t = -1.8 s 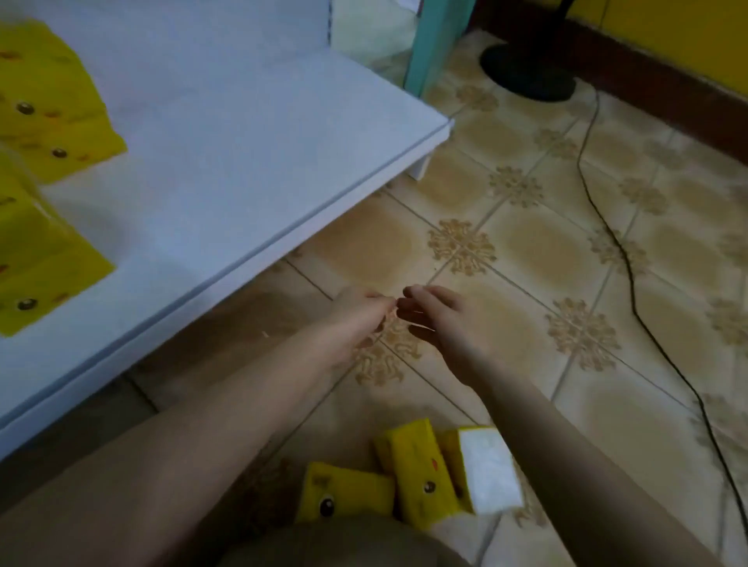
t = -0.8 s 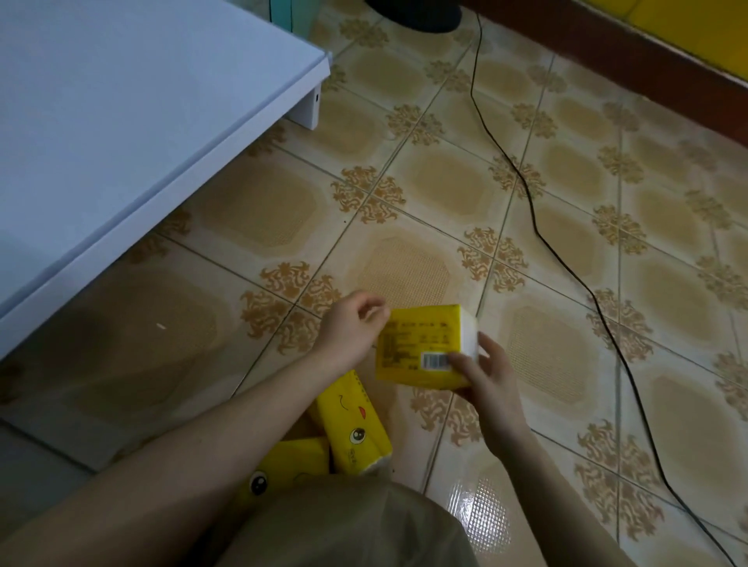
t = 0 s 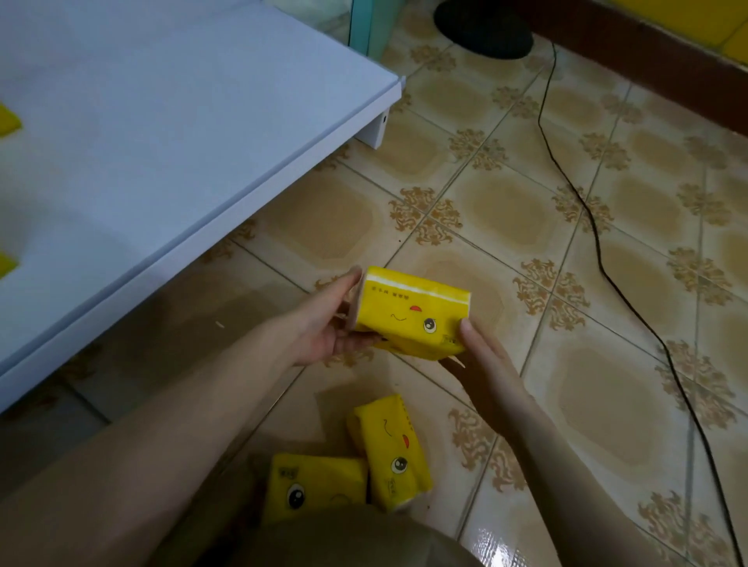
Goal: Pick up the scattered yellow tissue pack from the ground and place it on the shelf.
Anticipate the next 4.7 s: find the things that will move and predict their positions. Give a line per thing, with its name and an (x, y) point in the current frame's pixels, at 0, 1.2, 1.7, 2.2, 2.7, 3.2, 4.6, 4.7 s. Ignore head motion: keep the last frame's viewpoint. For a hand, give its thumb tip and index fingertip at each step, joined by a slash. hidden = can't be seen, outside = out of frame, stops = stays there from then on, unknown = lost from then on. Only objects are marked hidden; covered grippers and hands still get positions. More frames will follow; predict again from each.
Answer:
yellow tissue pack: (411, 313) (56, 106) outside outside outside stops
yellow tissue pack: (392, 451) (392, 451) (392, 451) (392, 451) (392, 451) (395, 447) (328, 341) (329, 328)
left hand: (366, 267)/(377, 301) (64, 133)/(64, 154) (3, 171)/outside (7, 171)/(12, 169) (297, 298)/(300, 289) (396, 398)/(385, 390) (324, 277)/(320, 276) (305, 265)/(309, 277)
right hand: (462, 320)/(436, 305) (162, 109)/(173, 134) (41, 109)/(62, 142) (42, 123)/(42, 147) (322, 279)/(312, 283) (374, 445)/(407, 396) (348, 320)/(345, 309) (349, 308)/(350, 300)

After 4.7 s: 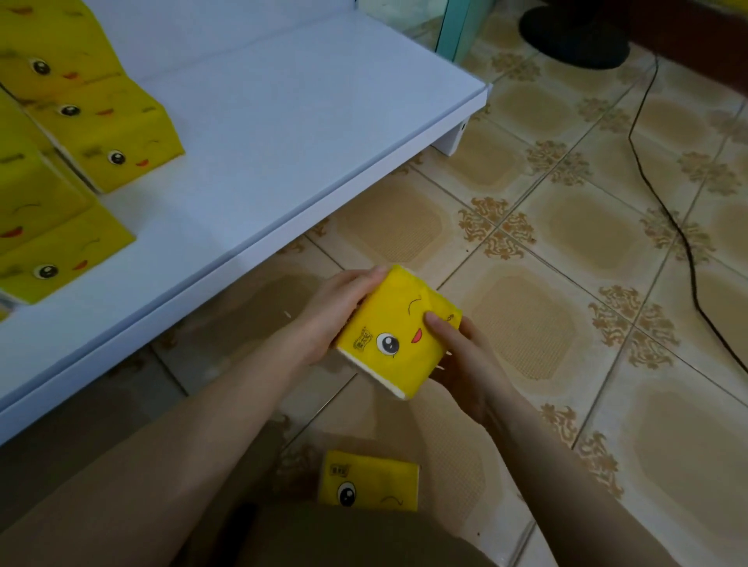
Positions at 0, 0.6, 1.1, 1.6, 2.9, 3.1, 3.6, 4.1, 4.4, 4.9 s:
yellow tissue pack: (399, 332) (311, 181) (91, 69) (69, 71) (88, 80) stops
yellow tissue pack: (369, 483) hidden hidden hidden (357, 409) (343, 337) (207, 178) (154, 170) (146, 166) (153, 169)
left hand: (386, 266)/(384, 278) (280, 192)/(266, 211) (97, 106)/(82, 114) (78, 110)/(68, 108) (329, 370)/(312, 381) (305, 294)/(293, 310) (176, 185)/(144, 180) (140, 206)/(166, 216) (142, 202)/(159, 205) (50, 257)/(60, 257)
right hand: (425, 315)/(422, 307) (360, 187)/(351, 190) (142, 49)/(156, 73) (132, 41)/(147, 74) (395, 378)/(391, 381) (362, 329)/(374, 298) (240, 138)/(241, 152) (210, 142)/(198, 159) (193, 140)/(189, 152) (192, 139)/(209, 132)

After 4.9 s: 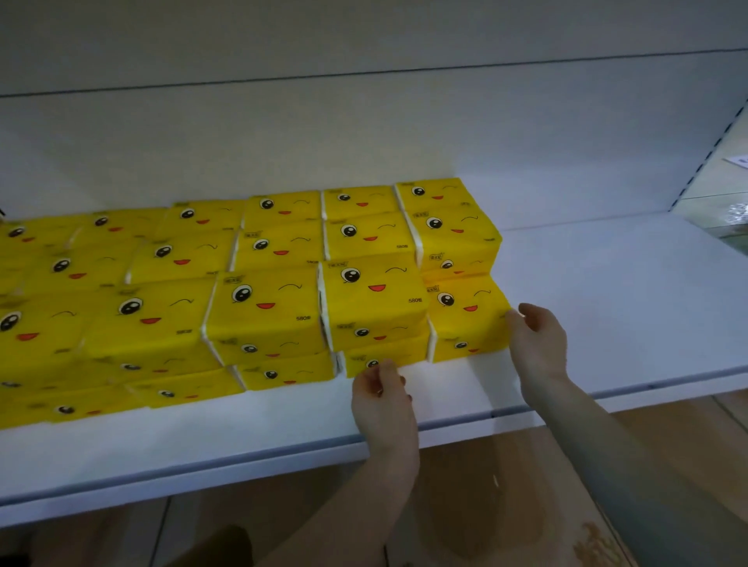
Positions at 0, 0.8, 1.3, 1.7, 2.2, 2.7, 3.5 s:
left hand: (385, 359)/(394, 364) (342, 348)/(360, 354) (340, 357)/(327, 344) (344, 375)/(328, 344) (372, 498)/(372, 469) (464, 539)/(470, 526) (400, 384)/(378, 348)
right hand: (512, 308)/(520, 301) (510, 303)/(517, 295) (435, 309)/(426, 298) (444, 321)/(428, 318) (498, 458)/(488, 464) (545, 526)/(532, 530) (500, 343)/(502, 322)

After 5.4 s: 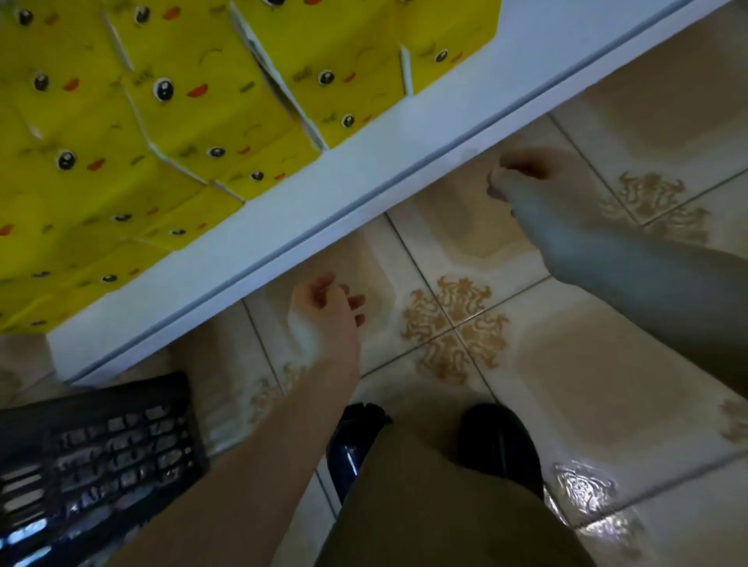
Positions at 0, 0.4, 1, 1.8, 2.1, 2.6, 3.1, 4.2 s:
left hand: (328, 289)/(334, 272) (284, 468)/(282, 421) unknown

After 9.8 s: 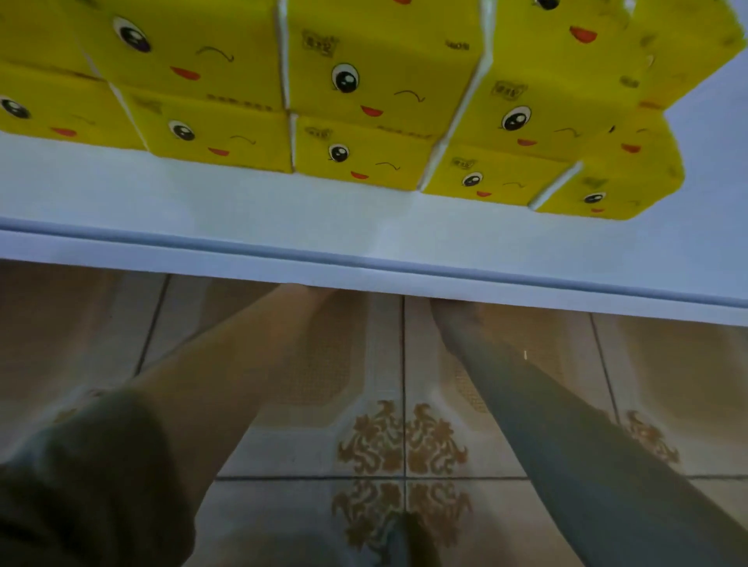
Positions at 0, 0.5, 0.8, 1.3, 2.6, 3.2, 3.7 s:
yellow tissue pack: (410, 298) (405, 305) (401, 370) (506, 419) outside (715, 104) (719, 101)

